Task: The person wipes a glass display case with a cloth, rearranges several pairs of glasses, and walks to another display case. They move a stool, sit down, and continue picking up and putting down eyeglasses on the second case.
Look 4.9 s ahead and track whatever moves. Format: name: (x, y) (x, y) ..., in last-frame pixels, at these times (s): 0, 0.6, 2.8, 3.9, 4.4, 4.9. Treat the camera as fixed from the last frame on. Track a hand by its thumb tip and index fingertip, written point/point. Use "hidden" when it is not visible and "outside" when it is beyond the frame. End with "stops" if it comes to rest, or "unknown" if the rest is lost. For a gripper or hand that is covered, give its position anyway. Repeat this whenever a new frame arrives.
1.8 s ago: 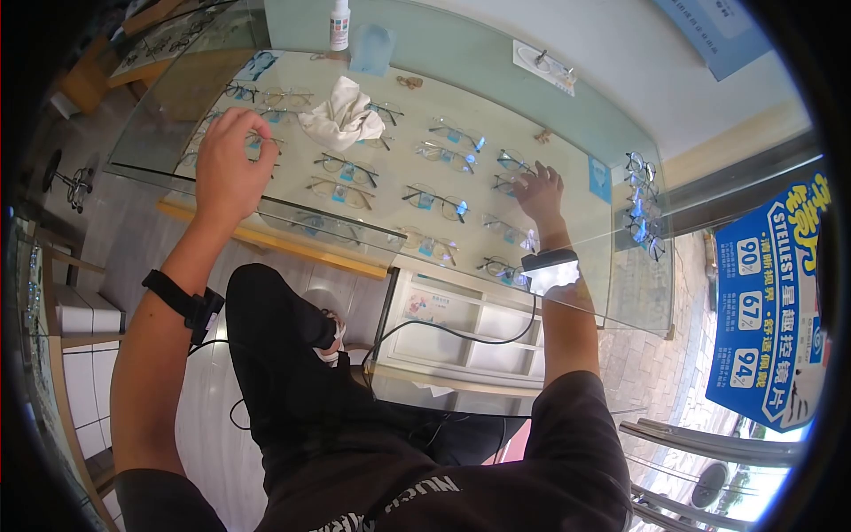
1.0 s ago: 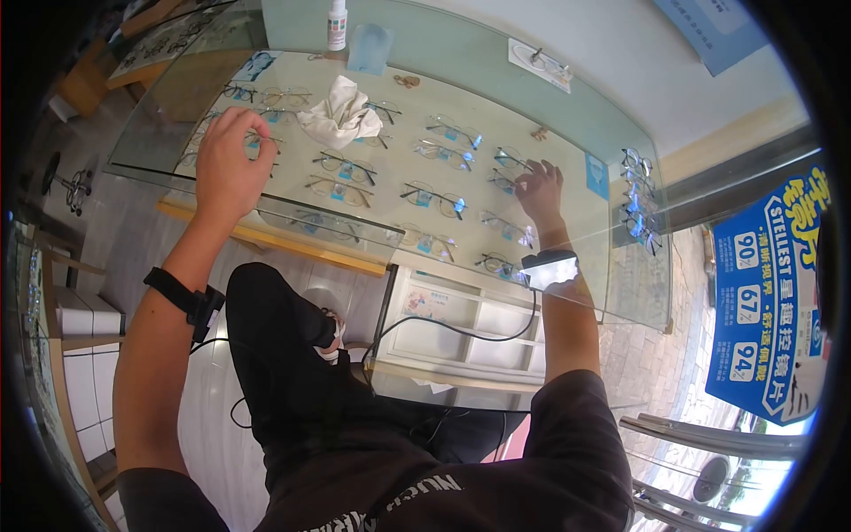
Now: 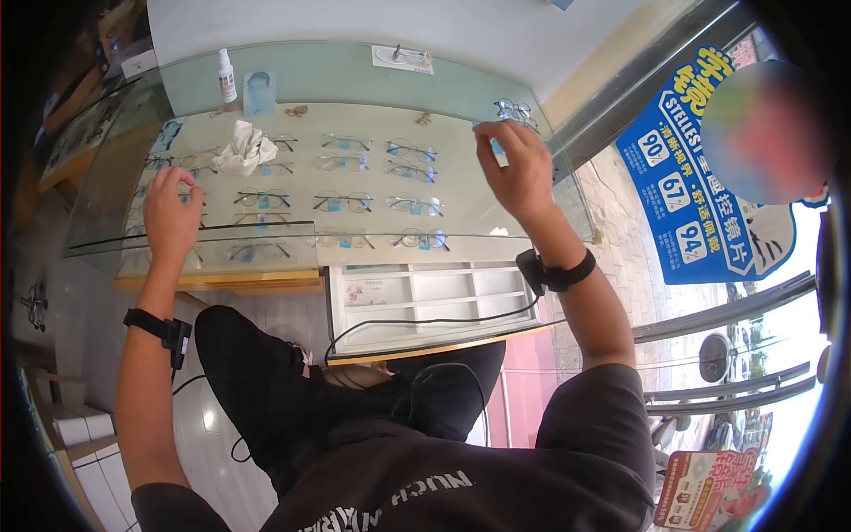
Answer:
bunch of dark thin-rimmed eyeglasses: (528, 154) (523, 148) hidden (493, 269) (482, 234) (483, 232)
left hand: (192, 188)/(186, 185) (190, 187)/(184, 185) (549, 411)/(544, 393) (312, 236)/(346, 181) stops
right hand: (480, 147)/(477, 138) (536, 160)/(532, 157) (577, 32)/(568, 23) (506, 270)/(506, 266) (499, 226)/(500, 227) (493, 233)/(495, 231)

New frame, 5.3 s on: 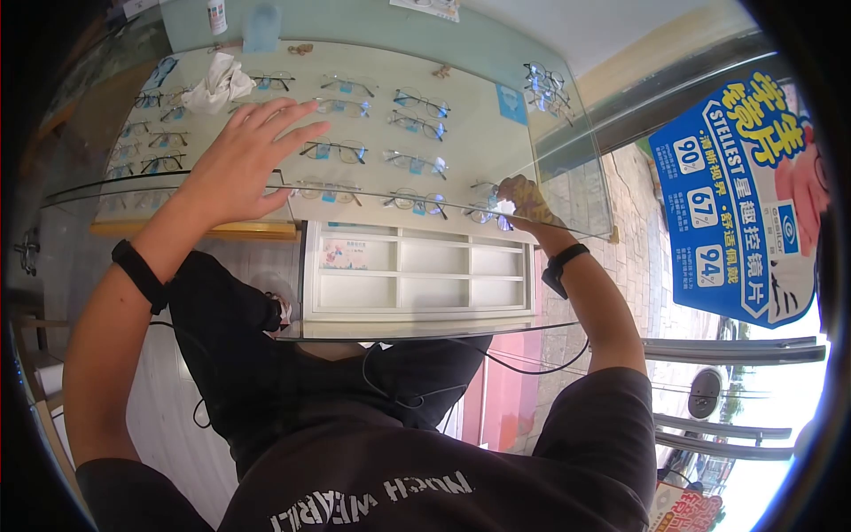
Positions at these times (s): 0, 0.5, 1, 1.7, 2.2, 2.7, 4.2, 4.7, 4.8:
right hand: (499, 212)/(499, 197) (495, 203)/(495, 191) (415, 271)/(423, 263) (412, 135)/(419, 126) (416, 133)/(420, 126) (418, 133)/(419, 124) (334, 123)/(341, 115) (393, 99)/(403, 98) (410, 104)/(420, 105)

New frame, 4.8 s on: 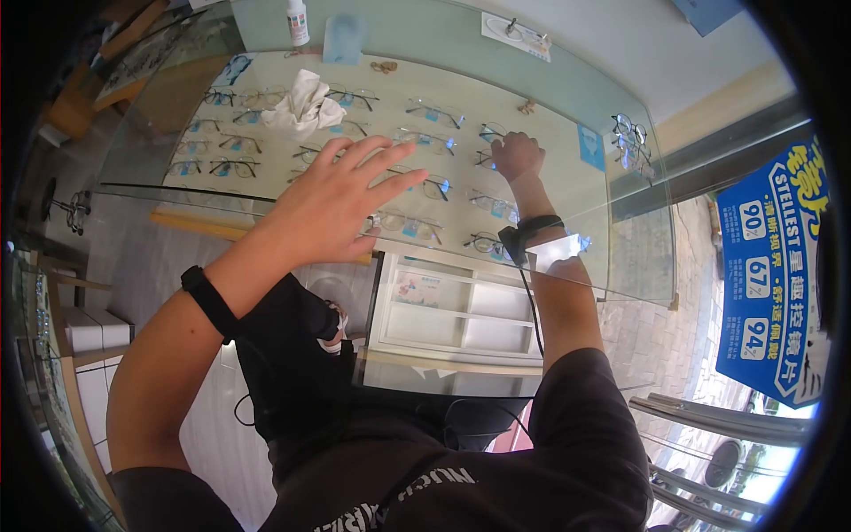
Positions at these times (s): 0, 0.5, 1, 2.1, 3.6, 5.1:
right hand: (496, 143)/(505, 144) (497, 153)/(506, 156) (503, 163)/(507, 161) (496, 162)/(498, 159) (504, 205)/(504, 207) (497, 249)/(500, 246)

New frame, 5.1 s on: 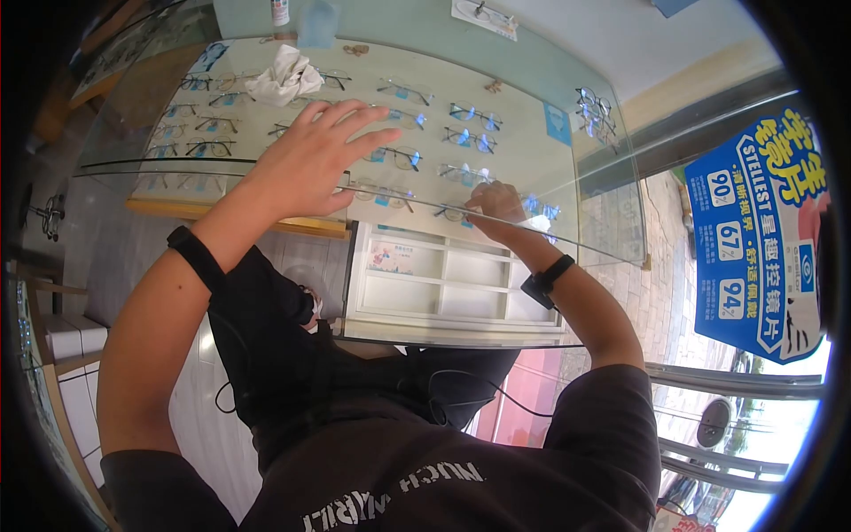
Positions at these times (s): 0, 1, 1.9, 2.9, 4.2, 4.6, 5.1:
bunch of light metal-rimmed eyeglasses: (597, 122) (597, 122) (591, 146) (451, 260) (536, 165) stops
right hand: (469, 216)/(471, 213) (622, 131)/(619, 123) (597, 159)/(599, 155) (470, 259)/(472, 261) (546, 169)/(544, 170) (549, 174)/(545, 175) (546, 178)/(543, 175)

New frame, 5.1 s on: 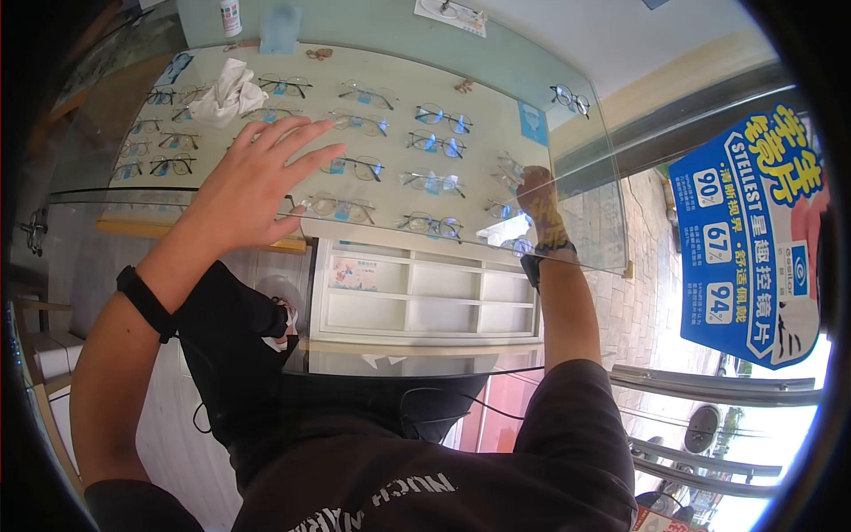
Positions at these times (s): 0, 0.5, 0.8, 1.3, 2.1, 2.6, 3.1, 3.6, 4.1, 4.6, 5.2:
right hand: (520, 182)/(517, 179) (513, 180)/(522, 168) (511, 181)/(516, 163) (512, 182)/(515, 164) (521, 183)/(522, 184) (525, 184)/(523, 185) (526, 183)/(525, 182) (494, 171)/(494, 168) (393, 281)/(388, 279) (571, 93)/(561, 85) (585, 114)/(571, 101)

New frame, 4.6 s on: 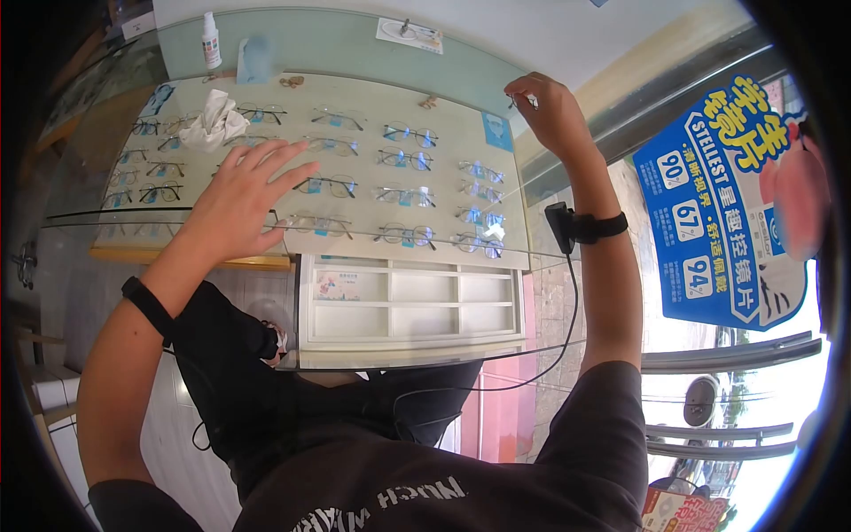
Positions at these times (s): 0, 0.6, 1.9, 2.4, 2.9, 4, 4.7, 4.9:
black-rimmed eyeglasses: (521, 98) (523, 106) (380, 244) (454, 145) (478, 141) (474, 154) stops
left hand: (273, 222)/(313, 164) (273, 222)/(313, 167) (275, 223)/(314, 163) (274, 221)/(314, 165) (274, 219)/(314, 163) (276, 223)/(314, 166) (246, 175)/(246, 112) (210, 149)/(208, 108)
right hand: (520, 96)/(510, 91) (542, 116)/(528, 105) (409, 282)/(399, 252) (445, 176)/(465, 150) (476, 153)/(483, 144) (380, 195)/(372, 170) (416, 346)/(413, 302) (453, 376)/(464, 278)

